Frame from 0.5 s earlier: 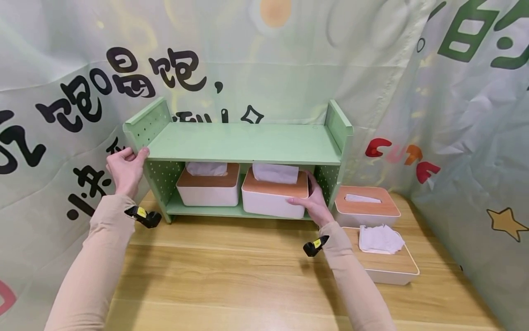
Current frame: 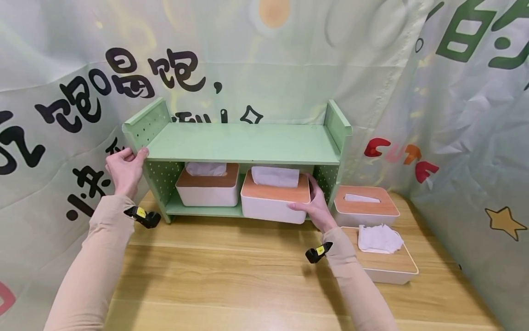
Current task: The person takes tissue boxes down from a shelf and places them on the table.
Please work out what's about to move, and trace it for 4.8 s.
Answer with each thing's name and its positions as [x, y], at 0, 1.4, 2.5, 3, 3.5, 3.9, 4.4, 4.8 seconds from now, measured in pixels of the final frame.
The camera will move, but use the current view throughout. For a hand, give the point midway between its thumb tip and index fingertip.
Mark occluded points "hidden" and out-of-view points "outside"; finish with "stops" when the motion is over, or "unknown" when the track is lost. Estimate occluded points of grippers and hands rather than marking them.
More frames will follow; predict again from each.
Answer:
white tissue box with wooden lid: [275, 196] [280, 209] [288, 223] [286, 228] [287, 234] [288, 238] stops
right hand: [303, 187] [308, 202] [316, 215] [315, 221] [316, 226] [316, 230] stops

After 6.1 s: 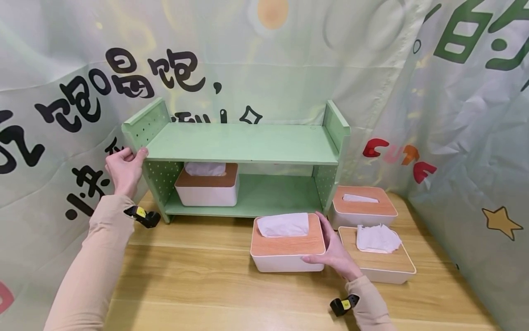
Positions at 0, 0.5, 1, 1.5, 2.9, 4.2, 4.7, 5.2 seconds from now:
right hand: [314, 235] [318, 238] [321, 240] [323, 241] [323, 241] [323, 221] [323, 220] [304, 216]

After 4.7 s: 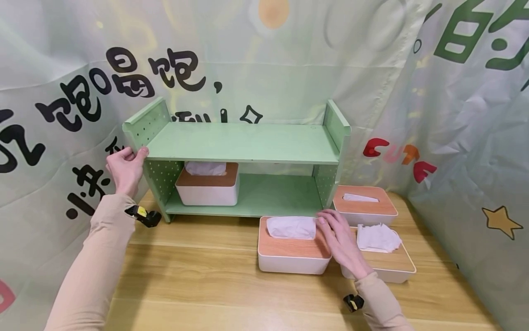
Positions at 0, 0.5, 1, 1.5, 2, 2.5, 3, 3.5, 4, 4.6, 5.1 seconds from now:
right hand: [324, 219] [304, 215] [283, 197] [265, 185] [252, 180] [246, 177] [240, 173] [236, 172] [233, 176] unknown

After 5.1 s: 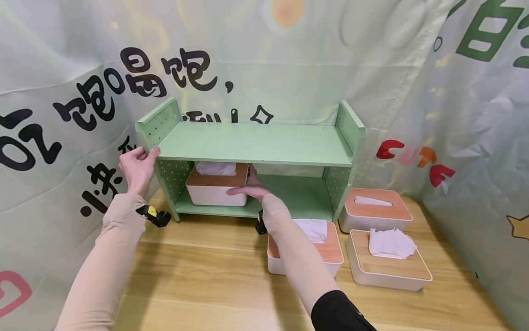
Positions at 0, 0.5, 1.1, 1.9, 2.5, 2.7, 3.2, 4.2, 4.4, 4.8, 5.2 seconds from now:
white tissue box with wooden lid: [217, 184] [217, 185] [217, 185] [217, 185] [218, 186] [219, 186] [221, 191] [218, 204] [217, 207] [217, 210] [217, 214]
right hand: [243, 175] [242, 177] [243, 176] [239, 171] [245, 171] [247, 172] [250, 177] [248, 190] [247, 193] [247, 196] [248, 200]

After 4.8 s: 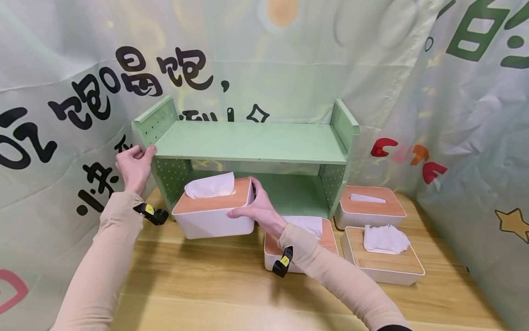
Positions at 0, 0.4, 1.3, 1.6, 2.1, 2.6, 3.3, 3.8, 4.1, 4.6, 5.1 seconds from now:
white tissue box with wooden lid: [213, 208] [214, 212] [213, 220] [213, 224] [213, 226] [211, 228] [210, 231] [210, 232] [210, 234] [212, 237] [212, 239]
right hand: [244, 194] [244, 197] [240, 205] [238, 208] [236, 211] [233, 213] [232, 216] [230, 219] [231, 223] [238, 227] [239, 236]

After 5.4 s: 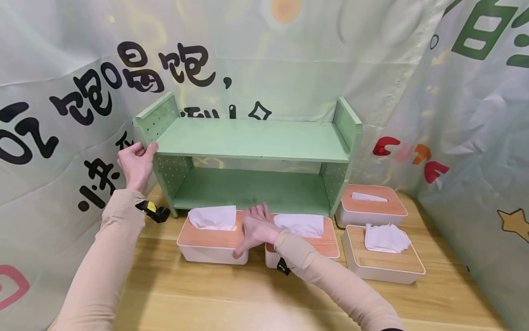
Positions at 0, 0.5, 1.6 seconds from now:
right hand: [242, 235] [243, 234] [242, 209]

